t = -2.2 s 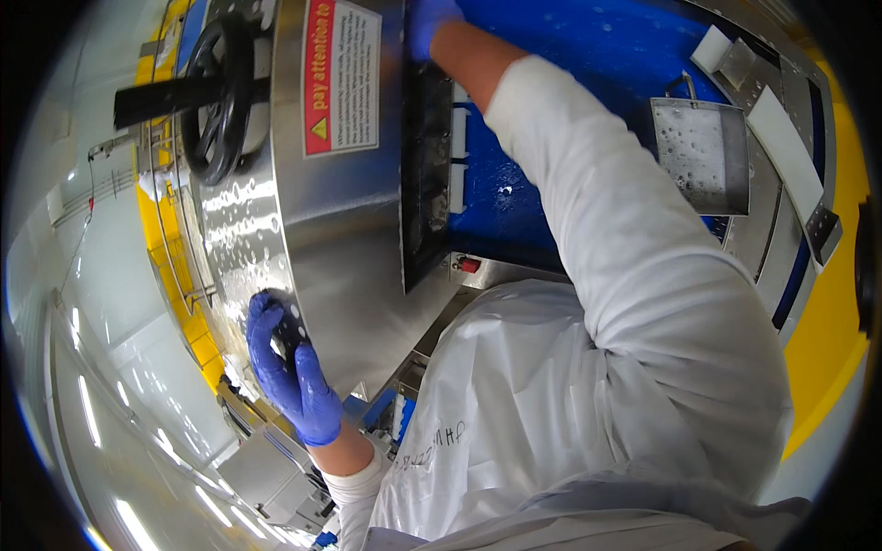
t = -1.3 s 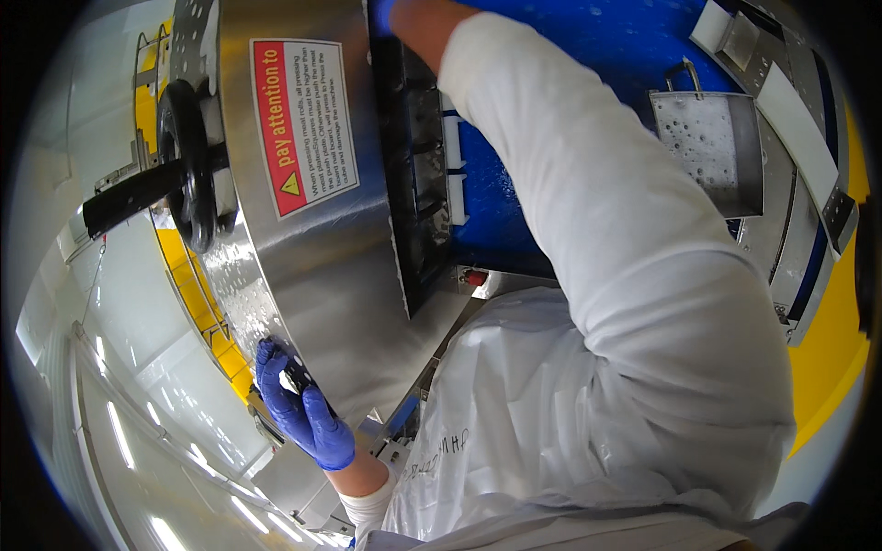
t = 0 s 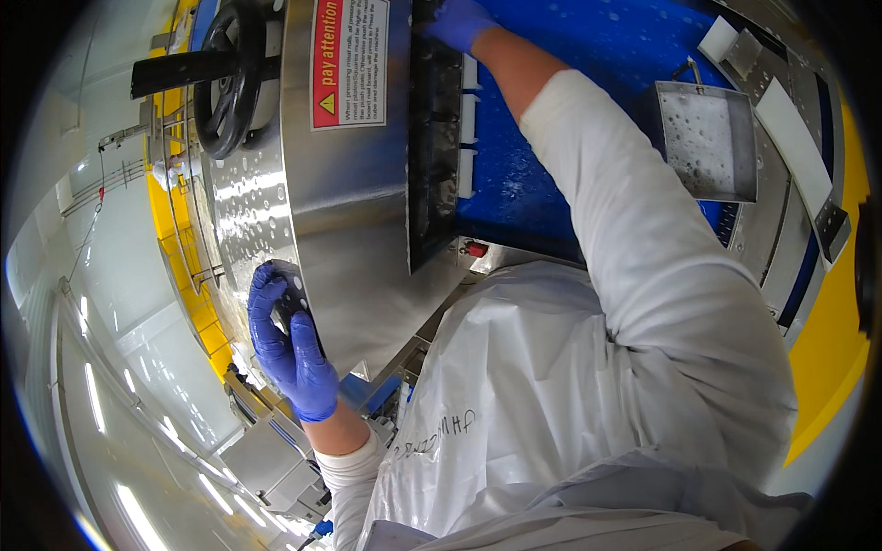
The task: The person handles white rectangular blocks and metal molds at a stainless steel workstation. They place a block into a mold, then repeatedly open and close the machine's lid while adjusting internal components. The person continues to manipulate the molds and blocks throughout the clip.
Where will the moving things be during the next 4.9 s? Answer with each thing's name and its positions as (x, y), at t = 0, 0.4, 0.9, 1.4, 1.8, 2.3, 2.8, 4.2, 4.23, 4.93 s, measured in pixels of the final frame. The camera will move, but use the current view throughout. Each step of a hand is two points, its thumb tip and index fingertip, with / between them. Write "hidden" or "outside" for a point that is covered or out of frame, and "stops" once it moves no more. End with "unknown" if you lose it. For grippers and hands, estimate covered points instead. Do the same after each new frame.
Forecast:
dark scouring pad: (426, 26) (429, 31) (432, 23) (435, 15) (437, 9) (432, 46) hidden (673, 135) (672, 123) (409, 32)
left hand: (296, 316)/(279, 280) (295, 316)/(277, 279) (298, 315)/(281, 278) (300, 319)/(279, 283) (301, 321)/(282, 288) (298, 321)/(282, 284) (298, 316)/(279, 278) (293, 289)/(277, 257) (293, 290)/(277, 257) (290, 309)/(271, 273)
right hand: (419, 25)/(441, 22) (423, 35)/(447, 34) (425, 8)/(443, 9) outside outside/(444, 3) (425, 36)/(441, 38) (418, 36)/(439, 36) (690, 124)/(676, 112) (694, 123)/(680, 112) (423, 38)/(415, 27)

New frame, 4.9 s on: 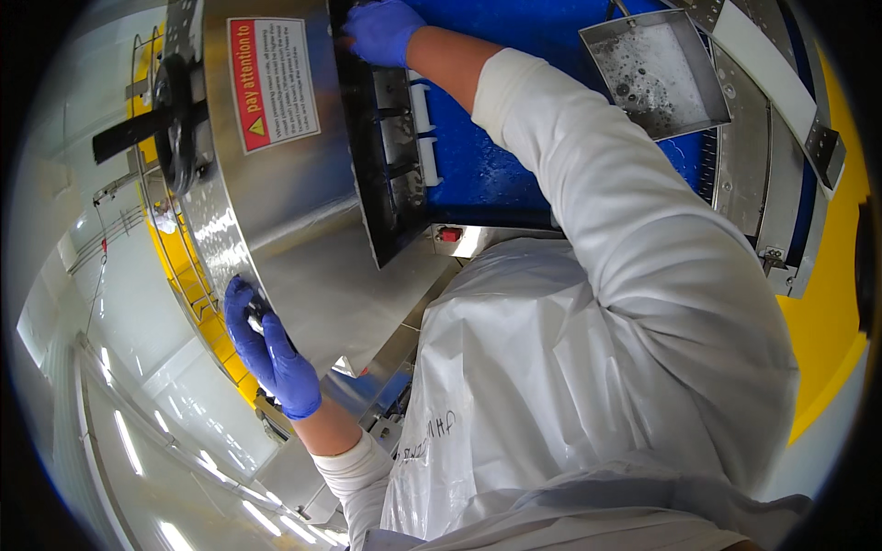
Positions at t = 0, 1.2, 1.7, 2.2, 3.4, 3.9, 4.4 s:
right hand: (359, 43)/(352, 34) (348, 50)/(348, 49) (353, 47)/(360, 43) (355, 59)/(370, 55) (405, 93)/(358, 70) (395, 91)/(354, 63) (394, 101)/(360, 76)

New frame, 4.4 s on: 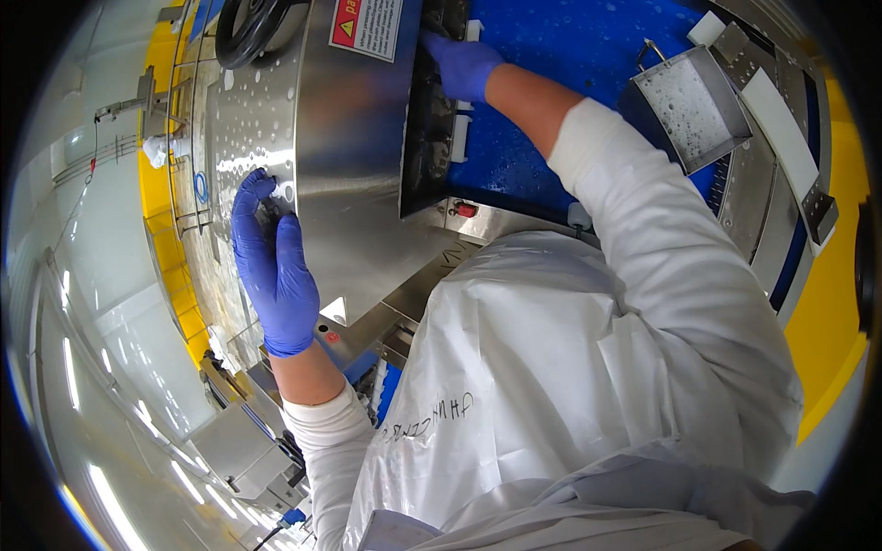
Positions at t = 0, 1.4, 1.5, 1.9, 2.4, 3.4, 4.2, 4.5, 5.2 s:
right hand: (450, 72)/(424, 40) (454, 90)/(427, 46) (457, 102)/(425, 62) (459, 83)/(428, 57) (445, 80)/(414, 61) (447, 81)/(412, 59) (437, 94)/(435, 90) (421, 118)/(405, 89) (432, 121)/(414, 95)

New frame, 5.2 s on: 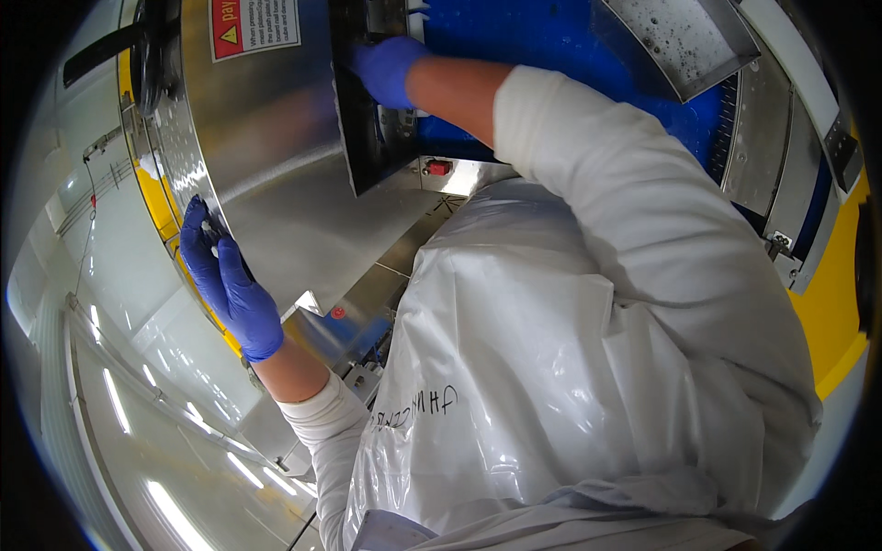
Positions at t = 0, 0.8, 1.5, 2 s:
right hand: (385, 82)/(362, 60) (397, 87)/(365, 76) (402, 92)/(361, 83) (393, 95)/(375, 93)

